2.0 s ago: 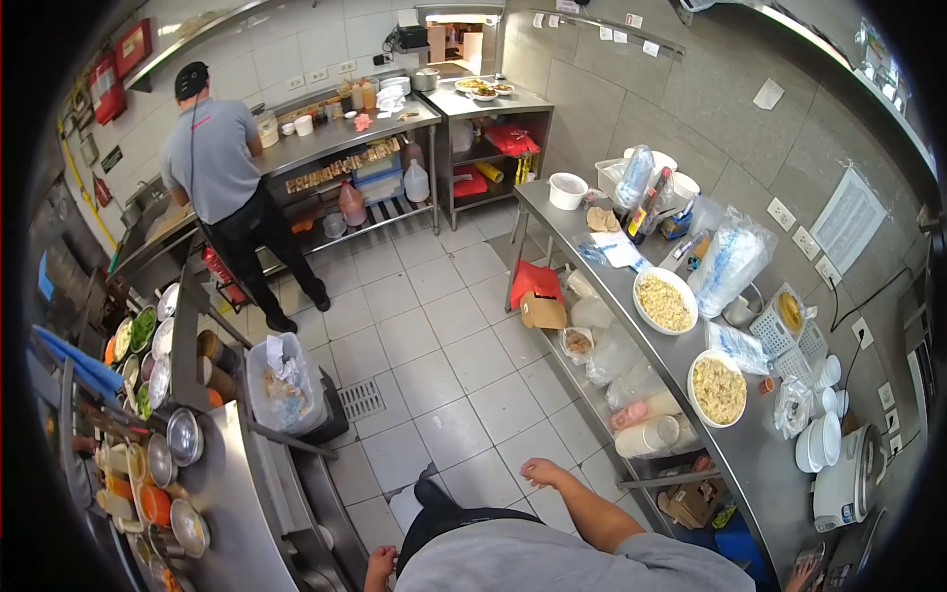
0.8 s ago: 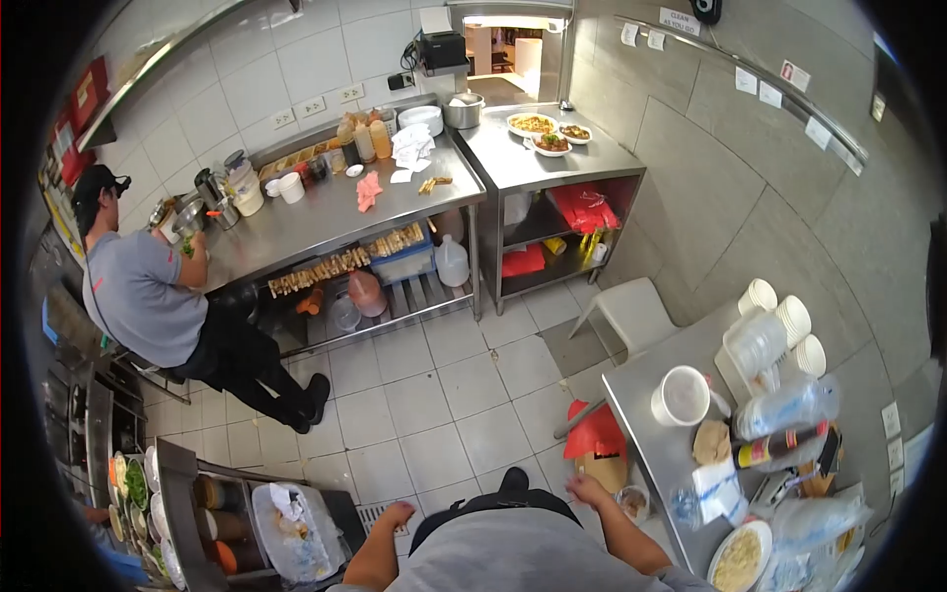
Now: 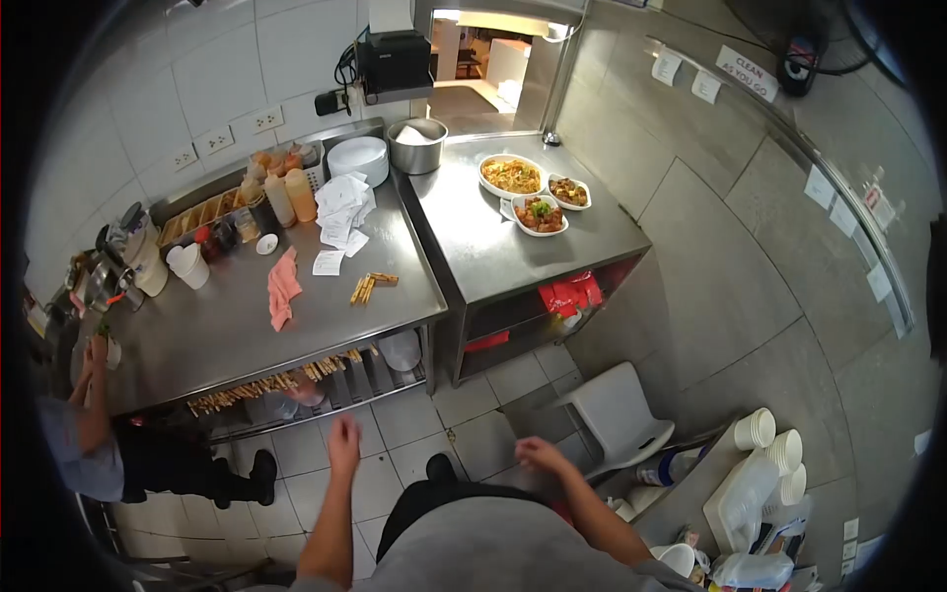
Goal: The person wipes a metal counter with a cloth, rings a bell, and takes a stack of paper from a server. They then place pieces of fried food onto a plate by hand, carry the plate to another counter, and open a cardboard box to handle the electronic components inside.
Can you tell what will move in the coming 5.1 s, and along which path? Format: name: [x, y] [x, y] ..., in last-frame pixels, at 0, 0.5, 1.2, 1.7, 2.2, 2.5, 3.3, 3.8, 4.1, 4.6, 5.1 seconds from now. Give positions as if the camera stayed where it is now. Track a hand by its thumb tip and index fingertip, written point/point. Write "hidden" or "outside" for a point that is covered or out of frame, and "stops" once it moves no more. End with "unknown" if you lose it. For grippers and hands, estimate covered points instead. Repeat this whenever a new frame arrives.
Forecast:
left hand: [353, 423]/[354, 417] [353, 307]/[344, 291] [354, 294]/[332, 283] stops
right hand: [517, 449]/[515, 445] [495, 303]/[490, 299] [422, 231]/[417, 224] [424, 235]/[418, 229] [425, 235]/[420, 230] [426, 239]/[420, 235] [427, 237]/[420, 232] [426, 238]/[420, 232] [424, 235]/[421, 230] [428, 219]/[429, 212] [490, 208]/[484, 203]

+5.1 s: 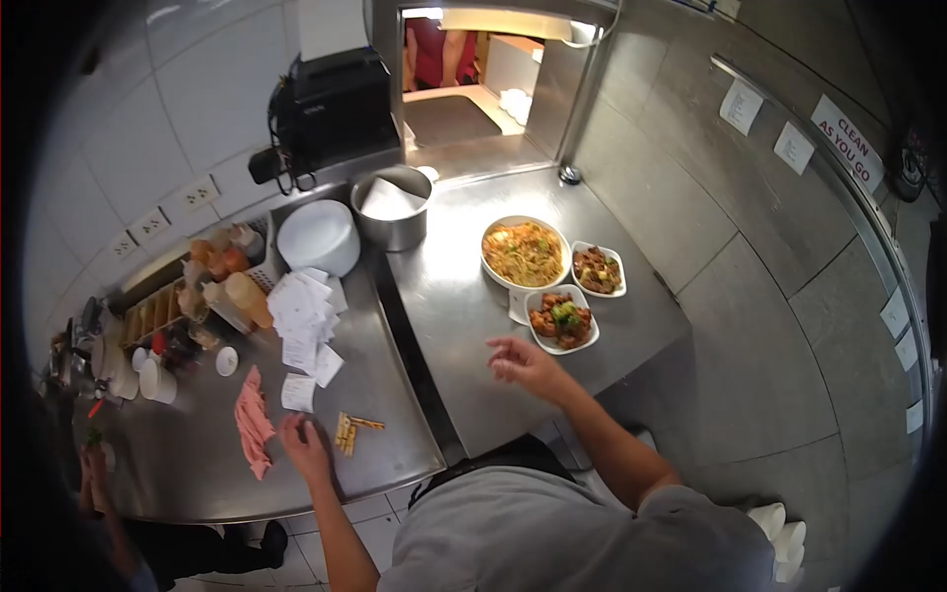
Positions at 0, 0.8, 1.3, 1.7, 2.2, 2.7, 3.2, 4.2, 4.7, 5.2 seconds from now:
left hand: [307, 426]/[302, 419] [504, 327]/[492, 318] stops
right hand: [498, 365]/[489, 345] [604, 201]/[597, 200] [545, 175]/[545, 161] [550, 194]/[548, 180] [540, 190]/[540, 178] [517, 126]/[509, 108] [561, 198]/[558, 184] [562, 201]/[559, 189] unknown

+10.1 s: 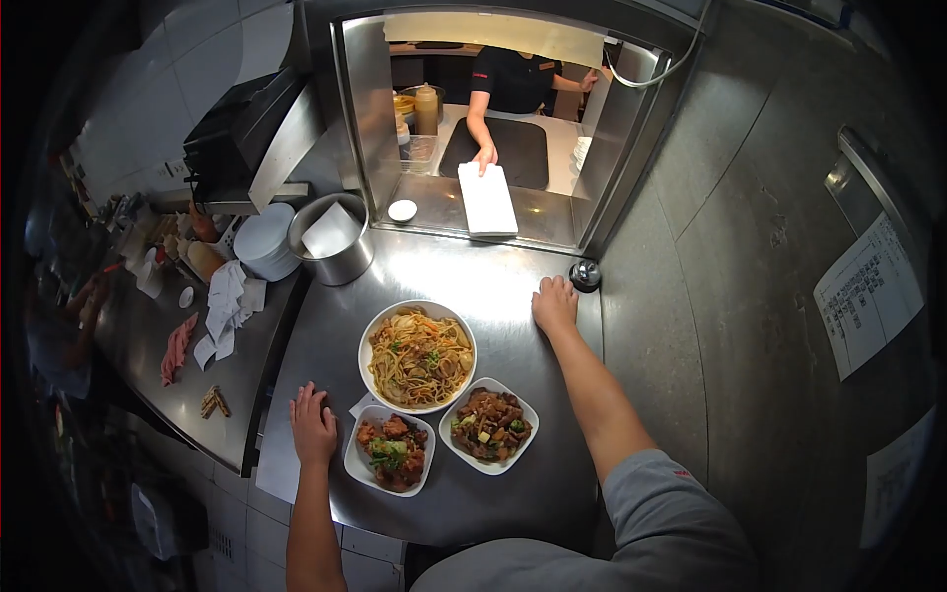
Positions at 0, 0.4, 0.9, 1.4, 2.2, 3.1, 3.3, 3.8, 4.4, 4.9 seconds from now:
stack of white paper trays: [487, 198] [487, 198] [506, 245] [547, 242] [420, 302] hidden hidden hidden hidden hidden
right hand: [537, 296]/[547, 287] [521, 271]/[530, 277] [512, 277]/[521, 283] [509, 279]/[519, 282] [518, 273]/[518, 278] [200, 520]/[201, 511] [177, 547]/[178, 539] [159, 575]/[164, 575] unknown

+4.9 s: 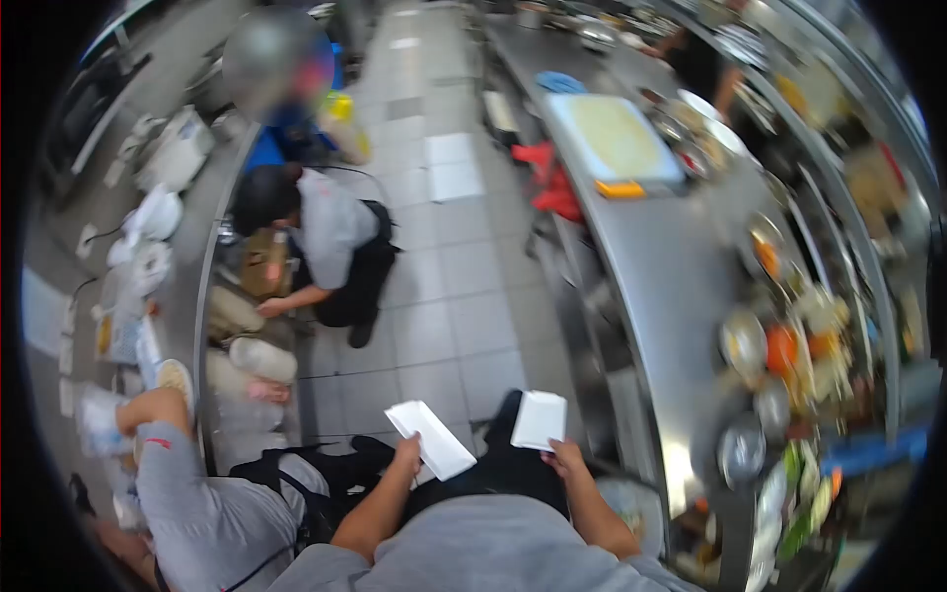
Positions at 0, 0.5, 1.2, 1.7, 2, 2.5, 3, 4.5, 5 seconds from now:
stack of white paper trays: [539, 420] [559, 329] hidden hidden hidden hidden hidden hidden hidden
white rectangular paper tray: [431, 440] [442, 377] [435, 320] [439, 335] [466, 293] [631, 243] [670, 249] stops
long knobbly fried chicken piece: hidden hidden hidden hidden hidden hidden hidden [694, 255] [692, 224]
triangular fried chicken piece: hidden hidden hidden hidden hidden hidden hidden [768, 244] [689, 226]
left hand: [418, 432]/[420, 436] [431, 372]/[427, 379] [427, 315]/[426, 323] [432, 329]/[428, 335] [454, 287]/[459, 296] [527, 227]/[528, 239] [528, 177]/[526, 184] [765, 238]/[760, 233] [683, 219]/[680, 217]
right hand: [550, 438]/[547, 439] [567, 341]/[565, 341] [581, 344]/[588, 342] [509, 345]/[509, 345] [490, 312]/[489, 320] [637, 252]/[638, 256] [752, 236]/[768, 236] [693, 269]/[699, 277] [698, 235]/[704, 236]

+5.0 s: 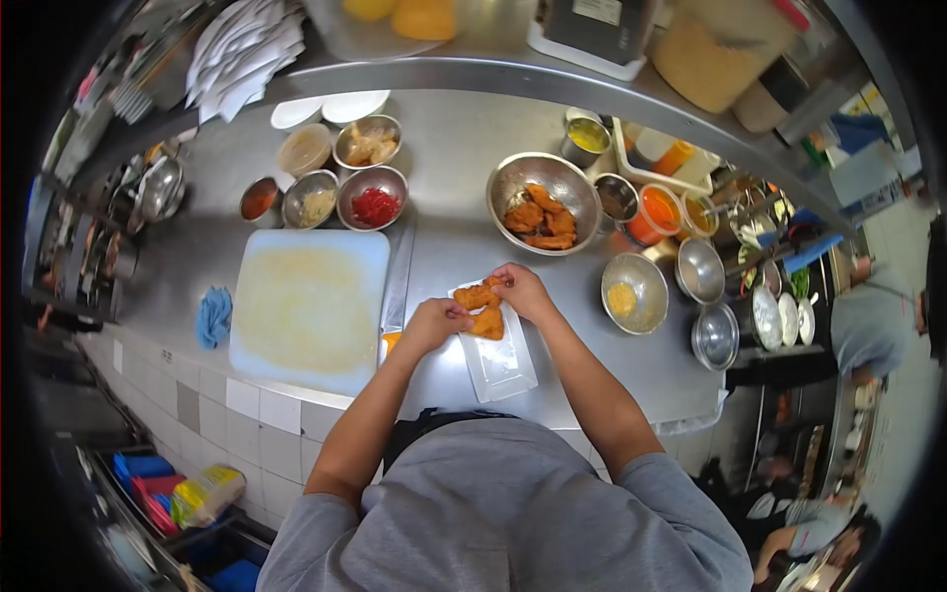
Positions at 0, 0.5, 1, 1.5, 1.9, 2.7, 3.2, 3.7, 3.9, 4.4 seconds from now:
oblong fried chicken piece: [543, 200] [543, 200] [542, 198] [497, 337] [489, 342] stops
rounded fried chicken piece: [561, 223] [561, 223] [561, 223] [561, 223] [561, 223] [559, 216] [551, 225] [488, 336] stops
left hand: [471, 324]/[462, 317] [475, 319]/[461, 309] [467, 322]/[454, 308] [460, 320]/[460, 312] [482, 348]/[473, 327] [477, 346]/[467, 323] [471, 346]/[463, 323] [484, 365]/[472, 334] stops
right hand: [492, 292]/[494, 277] [551, 226]/[552, 216] [549, 207]/[560, 205] [513, 344]/[511, 323] [520, 320]/[521, 298] [559, 219]/[553, 213] [546, 243]/[555, 222] [509, 355]/[509, 342] [503, 347]/[504, 335] [553, 230]/[556, 215]

